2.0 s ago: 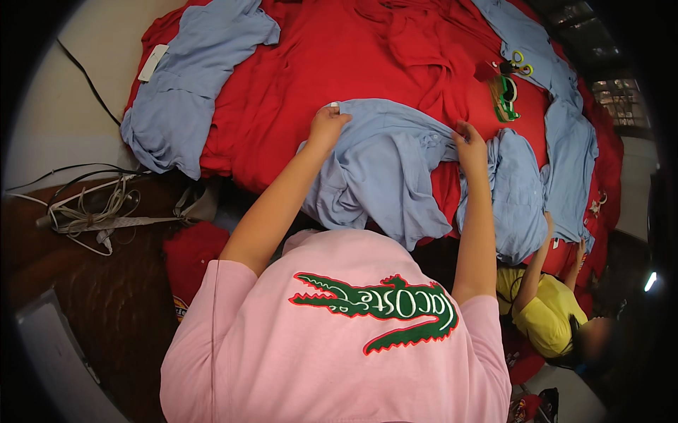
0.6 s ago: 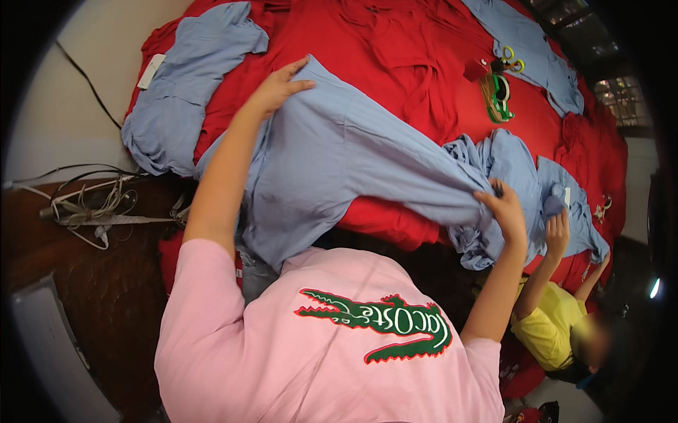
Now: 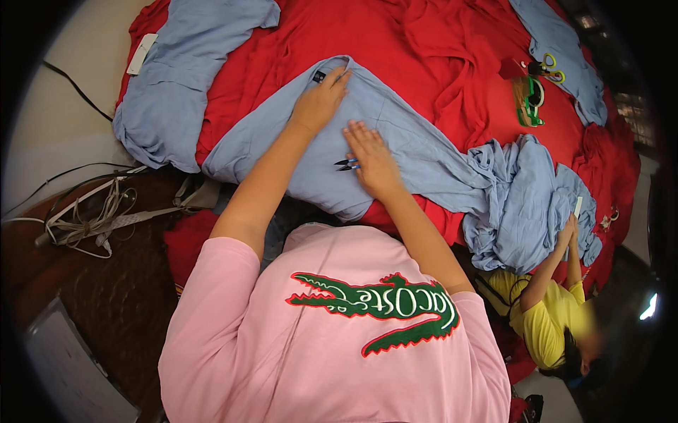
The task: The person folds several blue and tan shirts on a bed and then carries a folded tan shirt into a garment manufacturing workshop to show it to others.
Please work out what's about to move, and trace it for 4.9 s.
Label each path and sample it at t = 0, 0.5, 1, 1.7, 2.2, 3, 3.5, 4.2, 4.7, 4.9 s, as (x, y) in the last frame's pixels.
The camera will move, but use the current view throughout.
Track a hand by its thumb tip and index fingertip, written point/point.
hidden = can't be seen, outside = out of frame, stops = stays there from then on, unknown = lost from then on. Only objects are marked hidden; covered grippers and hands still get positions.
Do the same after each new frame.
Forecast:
light blue button-up shirt: (331, 157) (342, 150) (334, 160) (284, 150) (287, 146) (295, 146) (287, 139) (339, 198) (368, 151) (379, 133)
blue thread snips: (349, 164) (439, 149) (457, 152) (311, 167) (379, 152) (485, 138) (391, 128) (579, 254) (516, 203) (484, 184)
left hand: (343, 91)/(349, 72) (333, 82)/(345, 65) (320, 128)/(332, 125) (197, 169)/(213, 151) (221, 143)/(217, 136) (223, 146)/(214, 139) (348, 191)/(353, 170) (196, 161)/(204, 153) (330, 137)/(337, 117) (340, 172)/(347, 143)
right hand: (368, 151)/(356, 124) (445, 152)/(451, 126) (449, 154)/(447, 141) (322, 164)/(301, 135) (338, 142)/(327, 121) (498, 116)/(486, 112) (374, 135)/(368, 132) (566, 231)/(566, 222) (478, 140)/(475, 122) (362, 150)/(344, 124)

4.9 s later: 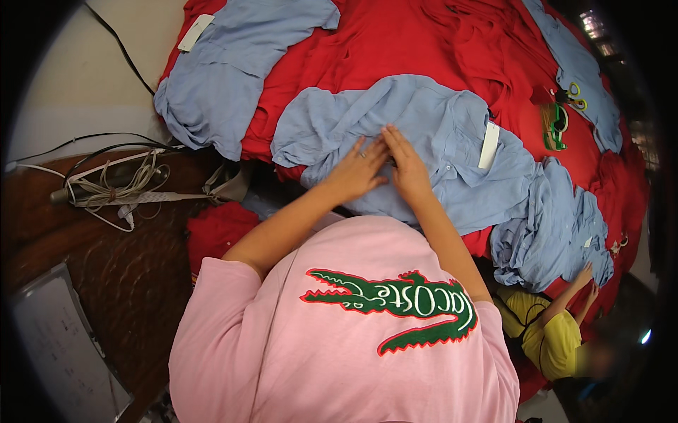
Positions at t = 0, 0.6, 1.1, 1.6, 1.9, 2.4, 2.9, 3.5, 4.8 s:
light blue button-up shirt: (424, 143) (393, 146) (391, 150) (402, 152) (442, 175) (450, 183) (442, 177) (442, 163) (410, 147)
blue thread snips: (515, 197) (431, 149) (410, 117) (462, 121) (484, 207) (483, 230) hidden hidden (466, 130)
left hand: (382, 176)/(393, 149) (340, 101)/(343, 82) (298, 79)/(321, 61) (330, 96)/(343, 72) (416, 227)/(435, 212) (424, 170)/(438, 147) (409, 136)/(421, 112) (359, 130)/(368, 105) (407, 200)/(416, 188)
right hand: (407, 157)/(395, 130) (436, 152)/(438, 124) (419, 120)/(413, 92) (453, 120)/(444, 114) (490, 189)/(469, 190) (474, 230)/(470, 230) (479, 248)/(470, 248) (462, 208)/(445, 198) (454, 139)/(462, 140)

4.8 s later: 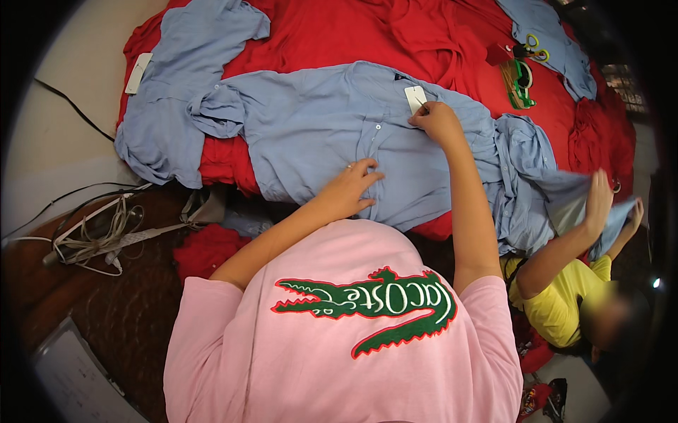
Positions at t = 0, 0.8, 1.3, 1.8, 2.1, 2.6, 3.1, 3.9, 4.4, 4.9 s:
light blue button-up shirt: (366, 137) (367, 141) (367, 139) (371, 148) (374, 146) (366, 130) (376, 137) (379, 143) (376, 146) (368, 145)
blue thread snips: (423, 108) (411, 113) (428, 100) (408, 122) (418, 111) (406, 107) (450, 104) (444, 121) (402, 127) (383, 120)
left hand: (371, 192)/(377, 178) (383, 175)/(380, 168) (380, 169)/(378, 164) (375, 120)/(371, 112) (376, 113)/(369, 109) (386, 169)/(388, 147) (388, 169)/(383, 136) (383, 117)/(382, 106) (370, 116)/(367, 108) (364, 116)/(364, 111)
right hand: (411, 120)/(421, 118) (399, 121)/(404, 116) (411, 104)/(414, 102) (397, 126)/(405, 119) (406, 116)/(409, 109) (397, 115)/(403, 105) (433, 102)/(434, 98) (434, 131)/(434, 116) (389, 134)/(391, 134) (373, 127)/(374, 128)

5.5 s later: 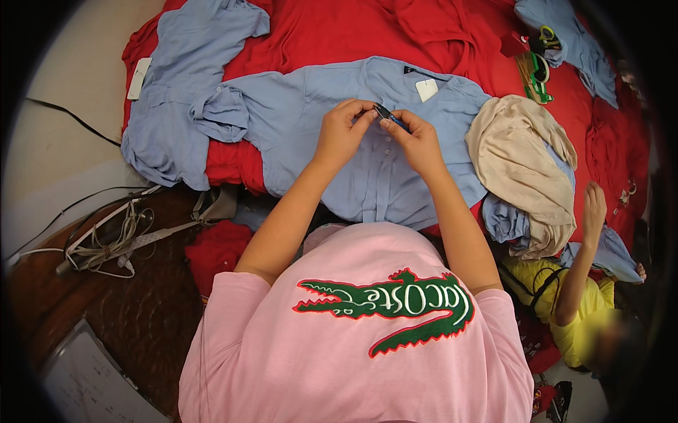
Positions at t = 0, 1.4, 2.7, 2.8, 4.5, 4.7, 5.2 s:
light blue button-up shirt: (376, 148) (378, 66) stops
blue thread snips: (391, 117) (464, 176) (464, 176) (464, 176) hidden hidden (367, 147)
tan shirt: (524, 169) (546, 187) (550, 253) (558, 248) (447, 273) (414, 170) (386, 165)
left hand: (374, 114)/(374, 108) outside (488, 198)/(477, 175) (477, 233)/(479, 198) (155, 199)/(148, 190) (291, 73)/(287, 68) (340, 137)/(339, 109)
right hand: (385, 123)/(384, 122) (526, 231)/(532, 225) (461, 309)/(453, 304) (494, 275)/(487, 269) (591, 213)/(591, 211) (537, 142)/(540, 133) (380, 146)/(363, 115)

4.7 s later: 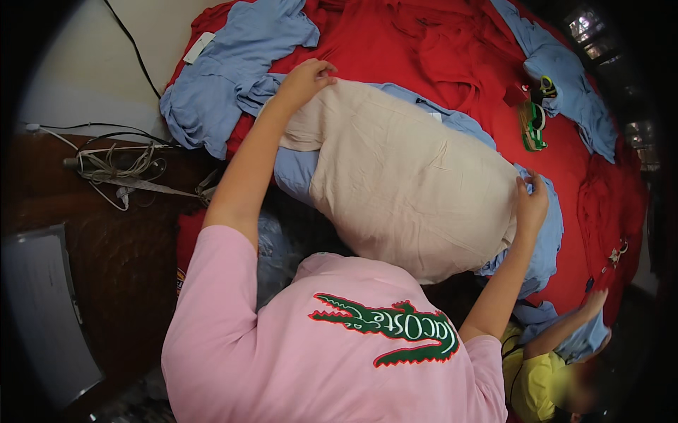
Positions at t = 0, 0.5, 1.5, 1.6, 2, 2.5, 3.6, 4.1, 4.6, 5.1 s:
blue thread snips: hidden (372, 155) (453, 128) (462, 122) (455, 117) (338, 170) (394, 170) (477, 181) (474, 178) (487, 153)
tan shirt: (408, 180) (388, 179) (370, 152) (379, 153) (377, 149) (382, 143) (364, 152) (384, 164) (387, 167) (376, 165)
left hand: (327, 78)/(325, 75) (351, 148)/(356, 124) (342, 71)/(329, 70) (346, 72)/(332, 72) (346, 69)/(332, 72) (345, 69)/(332, 72) (340, 135)/(349, 108) (341, 138)/(349, 110) (340, 134)/(347, 109) (447, 177)/(454, 136)
right hand: (524, 178)/(528, 171) (383, 162)/(375, 131) (452, 127)/(457, 124) (464, 121)/(469, 117) (459, 120)/(463, 113) (344, 174)/(326, 153) (408, 179)/(405, 148) (471, 178)/(475, 159) (471, 184)/(477, 157) (483, 157)/(488, 154)

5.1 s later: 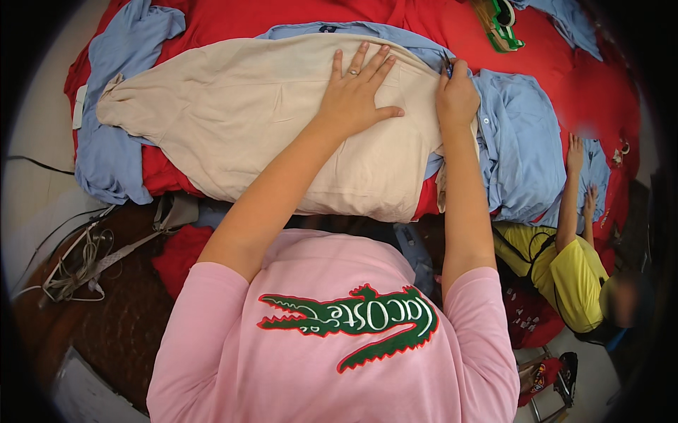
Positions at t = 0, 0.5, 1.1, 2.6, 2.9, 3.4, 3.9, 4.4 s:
blue thread snips: (447, 67) (452, 69) hidden (510, 100) (439, 87) (302, 90) (302, 91) (363, 130)
tan shirt: (307, 127) (309, 121) (245, 152) (334, 123) (298, 123) (283, 117) (285, 117) (338, 119)
left hand: (402, 111)/(395, 57) (401, 116)/(394, 58) (415, 164)/(419, 117) (174, 140)/(189, 131) (259, 129)/(263, 109) (224, 79)/(221, 51) (223, 79)/(220, 50) (367, 114)/(373, 79)
right hand: (443, 71)/(449, 65) (447, 66)/(453, 62) (339, 185)/(326, 166) (492, 88)/(491, 83) (325, 94)/(304, 58) (318, 93)/(298, 56) (316, 93)/(294, 62) (373, 130)/(355, 89)

